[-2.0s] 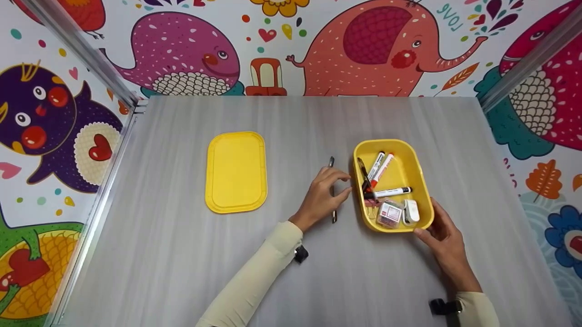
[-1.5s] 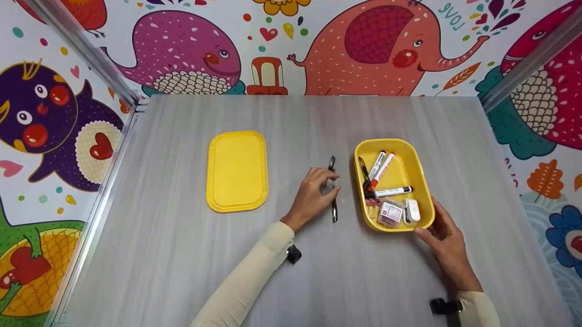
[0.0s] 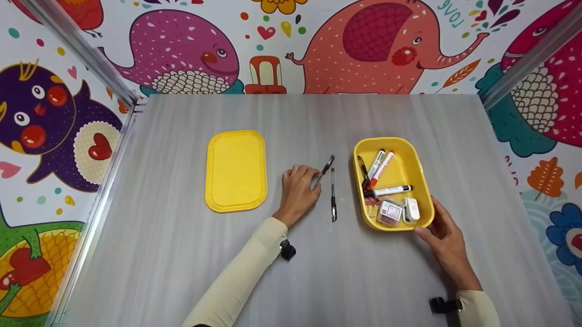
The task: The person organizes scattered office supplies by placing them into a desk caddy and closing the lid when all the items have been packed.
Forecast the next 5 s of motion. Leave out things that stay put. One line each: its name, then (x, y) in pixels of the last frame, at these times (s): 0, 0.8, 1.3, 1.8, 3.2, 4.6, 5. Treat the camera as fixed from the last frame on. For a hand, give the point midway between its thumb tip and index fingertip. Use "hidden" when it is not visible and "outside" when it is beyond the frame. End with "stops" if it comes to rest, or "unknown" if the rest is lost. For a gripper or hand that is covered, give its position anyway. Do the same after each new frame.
black-capped clear pen: (319, 177) (309, 175) (308, 175) (307, 172) (330, 172) (372, 173) (383, 177)
left hand: (319, 183) (308, 181) (308, 180) (305, 179) (324, 180) (362, 180) (372, 183)

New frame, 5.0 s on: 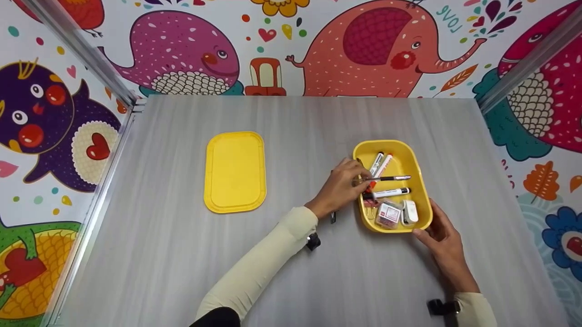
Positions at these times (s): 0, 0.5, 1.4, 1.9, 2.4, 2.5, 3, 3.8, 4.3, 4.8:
black-capped clear pen: (382, 179) (389, 179) (393, 186) (389, 177) stops
left hand: (371, 185) (377, 184) (385, 186) (382, 178) (368, 178) (366, 179) (359, 183) (349, 189) (344, 193) (336, 198)

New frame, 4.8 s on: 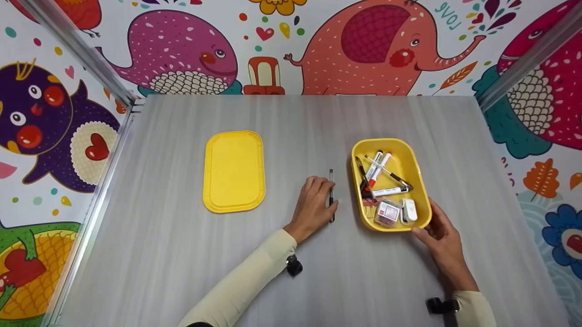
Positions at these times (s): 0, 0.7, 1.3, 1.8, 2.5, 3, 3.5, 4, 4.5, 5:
black-capped clear pen: (331, 195) (320, 193) (315, 190) (314, 189) (315, 184) (321, 184) (325, 180) (332, 179) (339, 178) (350, 176)
left hand: (336, 197) (323, 196) (316, 194) (315, 193) (314, 191) (318, 191) (322, 188) (328, 186) (336, 183) (346, 183)

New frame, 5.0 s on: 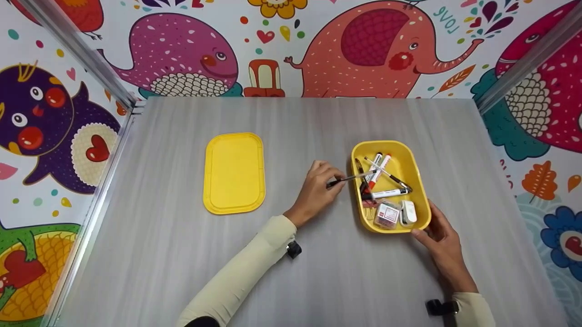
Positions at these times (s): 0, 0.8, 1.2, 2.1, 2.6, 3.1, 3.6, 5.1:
black-capped clear pen: (350, 178) (363, 179) (370, 181) (383, 184) (390, 188) stops
left hand: (346, 185) (356, 185) (360, 186) (377, 187) (384, 187) (383, 185) (374, 183) (315, 189)

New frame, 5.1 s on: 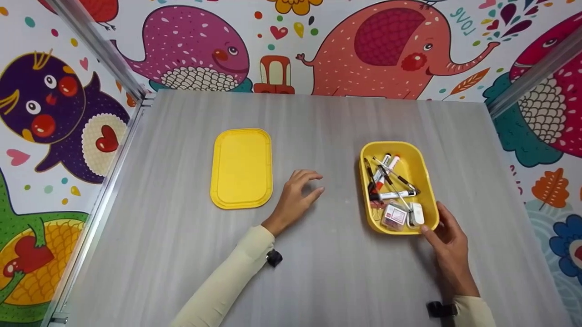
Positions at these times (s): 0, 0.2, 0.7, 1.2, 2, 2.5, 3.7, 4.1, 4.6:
left hand: (323, 187) (315, 187) (294, 190) (274, 192) (237, 194) (223, 195) (217, 193) stops
right hand: (430, 217) (431, 213) (408, 216) (373, 213) (328, 209) (308, 205) (281, 195) (275, 195) (271, 194)

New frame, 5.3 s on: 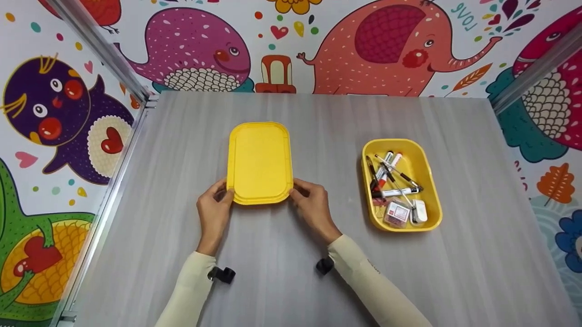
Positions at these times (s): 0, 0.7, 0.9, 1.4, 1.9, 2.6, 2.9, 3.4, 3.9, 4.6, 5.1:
yellow plastic lid: (260, 163) (278, 160) (284, 161) (296, 162) (311, 161) (336, 160) (346, 161) (355, 164) (365, 163) (372, 157) (375, 155)
left hand: (229, 188) (246, 186) (252, 186) (263, 186) (278, 185) (301, 183) (311, 182) (321, 184) (328, 185) (337, 189) (343, 190)
right hand: (288, 188) (310, 188) (316, 190) (329, 193) (345, 195) (370, 196) (381, 199) (389, 202) (400, 200) (404, 190) (399, 192)

